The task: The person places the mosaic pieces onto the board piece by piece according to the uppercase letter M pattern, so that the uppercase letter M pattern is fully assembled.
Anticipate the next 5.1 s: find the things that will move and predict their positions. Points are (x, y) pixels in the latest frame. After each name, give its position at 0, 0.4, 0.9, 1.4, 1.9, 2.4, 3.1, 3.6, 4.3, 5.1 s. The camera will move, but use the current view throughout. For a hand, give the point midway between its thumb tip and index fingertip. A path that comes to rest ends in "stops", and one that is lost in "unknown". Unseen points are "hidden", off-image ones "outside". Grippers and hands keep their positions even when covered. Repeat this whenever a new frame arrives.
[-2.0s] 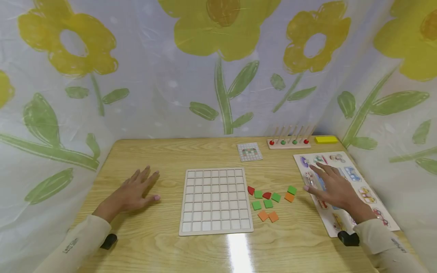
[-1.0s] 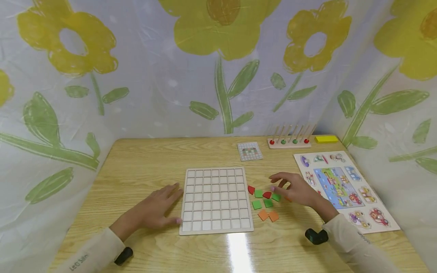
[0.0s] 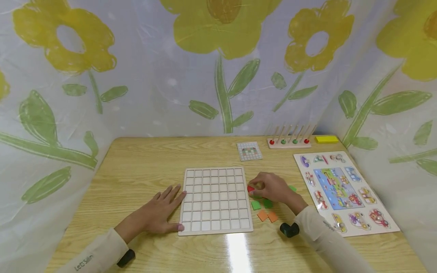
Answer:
red quarter-circle mosaic piece: (251, 190) (250, 189) (250, 189) (250, 189) (250, 189) (256, 181) (246, 181) (233, 184) (227, 185) (216, 185)
right hand: (244, 188) (243, 188) (242, 189) (243, 189) (243, 188) (245, 181) (237, 182) (225, 185) (221, 186) (212, 184)

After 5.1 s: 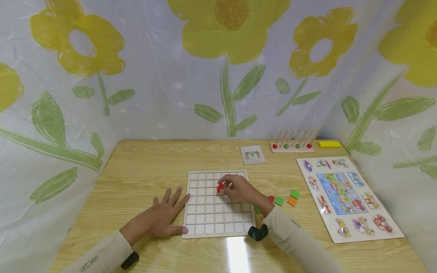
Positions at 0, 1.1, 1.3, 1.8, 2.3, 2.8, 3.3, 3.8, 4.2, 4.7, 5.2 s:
red quarter-circle mosaic piece: (220, 188) (206, 189) (205, 189) (201, 190) stops
right hand: (216, 186) (202, 189) (200, 189) (197, 191) (198, 191) (198, 191) (199, 187) (208, 180) (223, 177) (243, 180) (265, 186)

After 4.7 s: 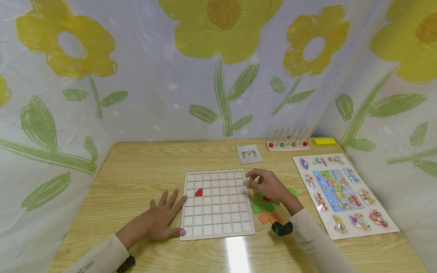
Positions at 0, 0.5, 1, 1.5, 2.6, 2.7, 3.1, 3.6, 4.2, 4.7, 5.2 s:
green square mosaic piece: (276, 201) (276, 201) (276, 201) (275, 199) (276, 196) (276, 195) (272, 195) (264, 193) (252, 191) (246, 191) (240, 192)
right hand: (241, 180) (262, 185) (268, 195) (268, 197) (267, 196) (266, 195) (262, 194) (255, 194) (243, 192) (239, 192) (234, 192)

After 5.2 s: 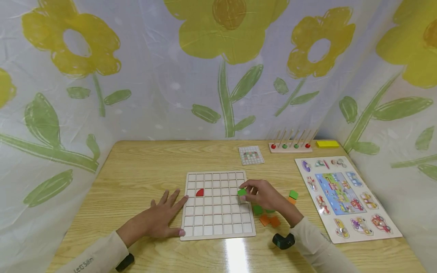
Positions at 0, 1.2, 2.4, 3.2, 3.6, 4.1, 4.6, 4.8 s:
green square mosaic piece: (242, 193) (236, 191) (222, 189) (214, 190) (210, 190) stops
right hand: (235, 193) (229, 191) (216, 189) (208, 190) (205, 189) stops

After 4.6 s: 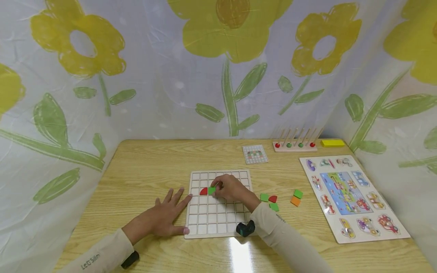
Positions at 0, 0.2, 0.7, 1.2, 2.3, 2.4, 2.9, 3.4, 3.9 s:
right hand: (207, 190) (207, 190) (207, 190) (216, 182) (251, 194) (254, 196) (269, 210) (272, 218) (271, 216)

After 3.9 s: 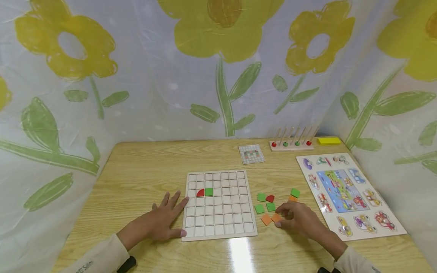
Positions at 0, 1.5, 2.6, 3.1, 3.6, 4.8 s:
orange square mosaic piece: (277, 218) (269, 212) (254, 202) (246, 199) (240, 195) (229, 188)
right hand: (269, 216) (259, 211) (245, 202) (238, 198) (232, 195) (221, 189)

